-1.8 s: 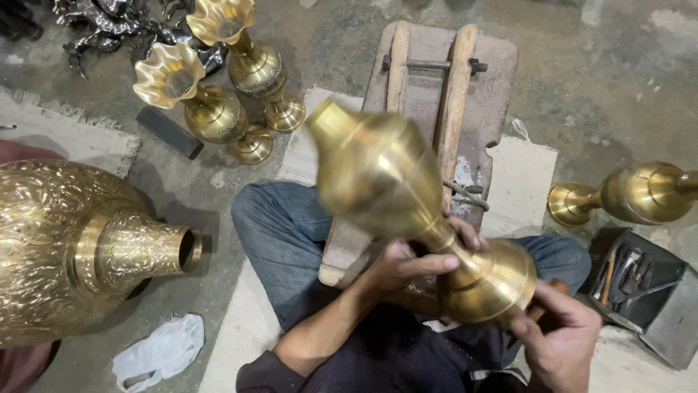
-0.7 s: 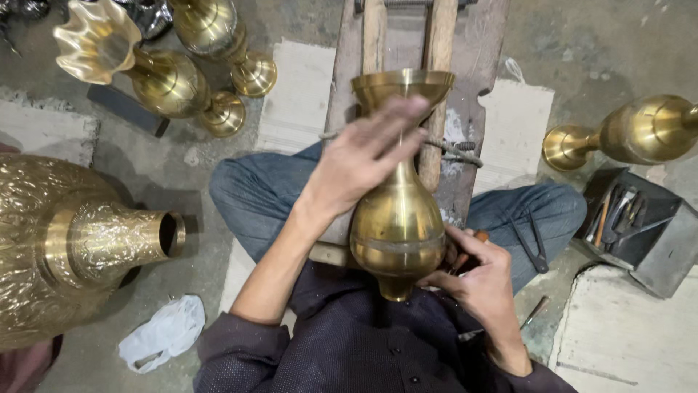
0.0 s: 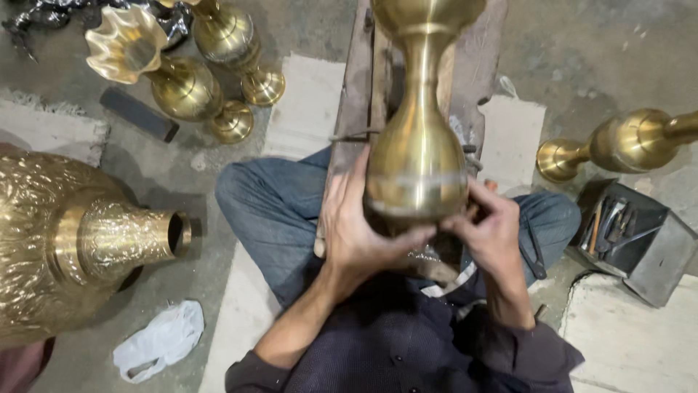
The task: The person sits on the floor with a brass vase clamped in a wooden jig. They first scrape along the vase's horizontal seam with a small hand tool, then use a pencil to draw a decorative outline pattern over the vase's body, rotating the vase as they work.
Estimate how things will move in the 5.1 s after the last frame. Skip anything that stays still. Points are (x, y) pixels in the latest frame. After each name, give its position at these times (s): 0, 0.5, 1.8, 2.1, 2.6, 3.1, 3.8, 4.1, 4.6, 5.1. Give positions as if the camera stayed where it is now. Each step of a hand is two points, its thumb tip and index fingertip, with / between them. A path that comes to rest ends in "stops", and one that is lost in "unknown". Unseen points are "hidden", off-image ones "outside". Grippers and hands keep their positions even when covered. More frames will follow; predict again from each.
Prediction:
plain brass vase: (419, 136) (416, 120) (412, 127) (412, 127) (413, 126) (413, 126) (413, 124) (413, 124) (412, 122) (414, 118)
wooden-handled scraper tool: (478, 202) (517, 183) (499, 138) (496, 143) (497, 141) (496, 144) (495, 149) (494, 153) (495, 162) (495, 166)
left hand: (432, 227)/(370, 143) (434, 230)/(354, 141) (437, 250)/(362, 144) (436, 251)/(362, 144) (438, 249)/(363, 143) (436, 247)/(363, 143) (436, 244)/(362, 143) (435, 245)/(358, 141) (437, 240)/(360, 138) (436, 236)/(358, 137)
right hand: (444, 222)/(456, 176) (488, 187)/(513, 145) (443, 142)/(455, 130) (445, 147)/(448, 153) (448, 146)/(453, 153) (446, 148)/(451, 158) (446, 153)/(451, 164) (442, 155)/(449, 167) (441, 168)/(451, 176) (441, 160)/(451, 173)

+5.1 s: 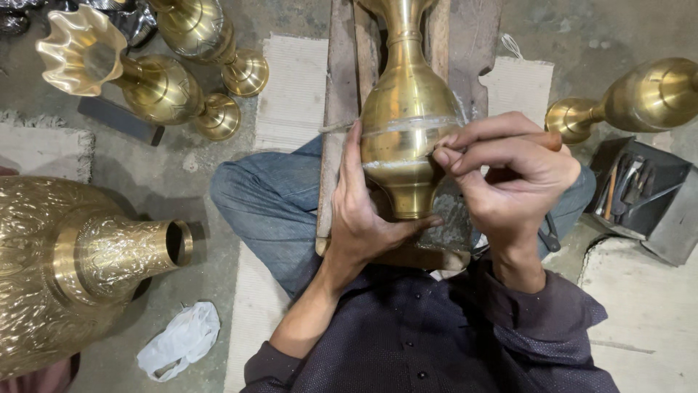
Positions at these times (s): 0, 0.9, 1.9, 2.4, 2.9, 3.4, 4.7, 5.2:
wooden-handled scraper tool: (502, 146) (498, 156) (494, 173) (502, 165) (482, 177) (510, 35) (503, 109) (501, 109)
left hand: (442, 222)/(349, 126) (443, 222)/(351, 124) (444, 220)/(352, 121) (436, 222)/(344, 128) (418, 221)/(339, 132) (417, 226)/(341, 136) (430, 235)/(360, 135) (440, 229)/(364, 138)
right hand: (441, 145)/(454, 158) (440, 153)/(454, 171) (436, 172)/(452, 186) (471, 172)/(479, 127) (453, 201)/(459, 149) (478, 24)/outside (466, 124)/(487, 80) (446, 125)/(456, 107)

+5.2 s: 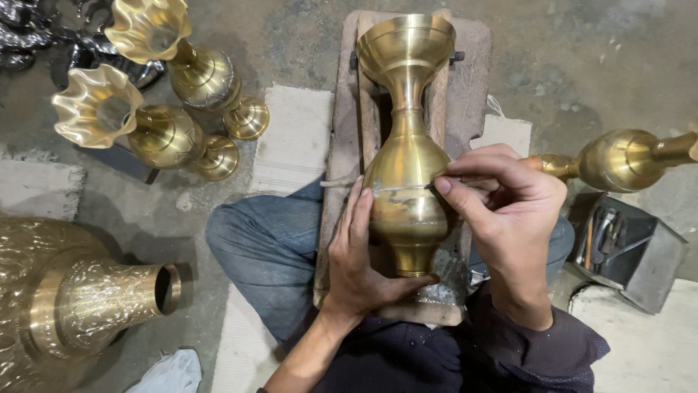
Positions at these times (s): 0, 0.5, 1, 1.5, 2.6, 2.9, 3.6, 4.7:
wooden-handled scraper tool: (493, 172) (494, 174) (496, 169) (497, 173) (494, 177) (495, 180) (495, 191) (493, 199)
left hand: (435, 279)/(365, 191) (443, 280)/(371, 190) (442, 274)/(371, 187) (443, 272)/(371, 185) (439, 264)/(366, 178) stops
right hand: (443, 183)/(452, 168) (443, 182)/(451, 174) (443, 178)/(451, 166) (445, 181)/(451, 175) (439, 186)/(446, 183) (439, 190)/(446, 189) (440, 198)/(448, 201) (440, 198)/(453, 205)

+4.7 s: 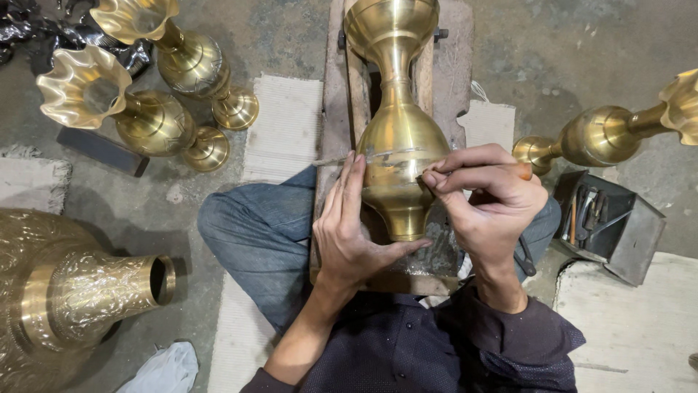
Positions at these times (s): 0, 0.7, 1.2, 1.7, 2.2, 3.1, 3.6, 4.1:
plain brass vase: (399, 124) (399, 125) (400, 124) (399, 124) (399, 125) (384, 132) (383, 133) (386, 137)
wooden-handled scraper tool: (480, 172) (481, 182) (479, 187) (479, 192) (477, 200) (462, 201) (464, 195) (435, 73)
left hand: (430, 239)/(357, 156) (429, 238)/(358, 155) (429, 240)/(357, 156) (428, 240)/(357, 157) (426, 243)/(355, 156) (407, 246)/(326, 168) (402, 249)/(326, 164) (402, 258)/(330, 170)
right hand: (429, 175)/(441, 180) (428, 179)/(441, 191) (428, 184)/(439, 196) (425, 187)/(438, 198) (426, 198)/(434, 209) (437, 228)/(440, 171) (436, 225)/(435, 171) (416, 19)/(408, 22)

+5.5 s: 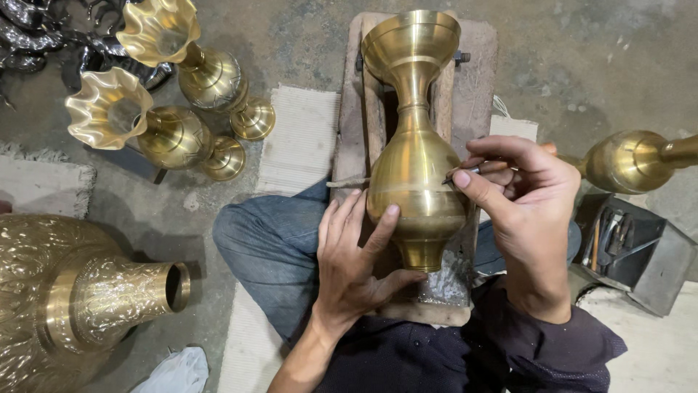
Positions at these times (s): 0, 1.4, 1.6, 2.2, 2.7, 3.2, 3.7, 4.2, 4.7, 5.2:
wooden-handled scraper tool: (499, 164) (503, 172) (502, 170) (502, 172) (504, 182) (503, 192) (502, 194) (502, 203) (497, 217) (493, 219)
left hand: (426, 279)/(395, 206) (428, 275)/(388, 200) (428, 272)/(389, 199) (426, 271)/(386, 197) (425, 271)/(384, 195) (424, 268)/(384, 193) stops
right hand: (458, 177)/(474, 147) (447, 179)/(460, 175) (448, 177)/(463, 173) (446, 179)/(463, 181) (446, 187)/(463, 191) (446, 191)/(462, 198) (448, 192)/(461, 201) (446, 200)/(459, 213) (442, 210)/(457, 226) (438, 211)/(454, 230)

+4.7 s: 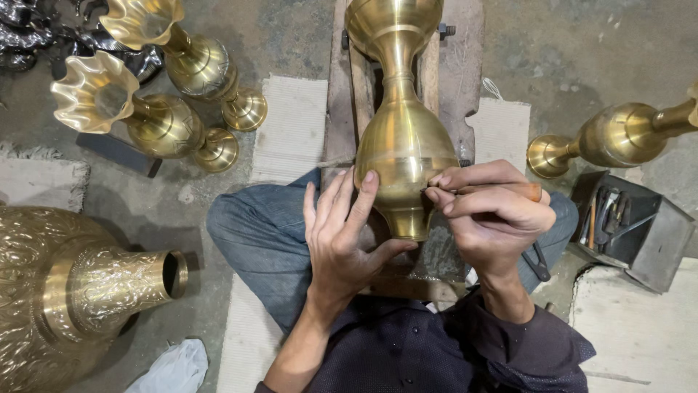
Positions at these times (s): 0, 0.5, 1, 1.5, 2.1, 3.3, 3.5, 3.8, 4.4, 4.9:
plain brass vase: (402, 121) (400, 121) (401, 120) (394, 124) (390, 128) (395, 131) (398, 129) (403, 128) (407, 128) (410, 127)
wooden-handled scraper tool: (486, 190) (483, 192) (482, 200) (460, 194) (466, 195) (453, 23) (458, 18) (501, 85) (486, 134) (494, 135)
left hand: (417, 247)/(373, 172) (418, 246)/(370, 171) (416, 245)/(369, 170) (403, 233)/(348, 166) (401, 237)/(341, 167) (403, 251)/(346, 160) (405, 250)/(347, 157) (417, 254)/(347, 151) (432, 248)/(375, 152) (435, 246)/(379, 152)
right hand: (432, 186)/(447, 201) (428, 188)/(445, 206) (428, 199)/(442, 214) (437, 212)/(437, 163) (436, 221)/(440, 166) (413, 9)/(424, 2) (415, 12)/outside (475, 81)/(488, 36) (441, 147)/(453, 120) (443, 149)/(455, 153)

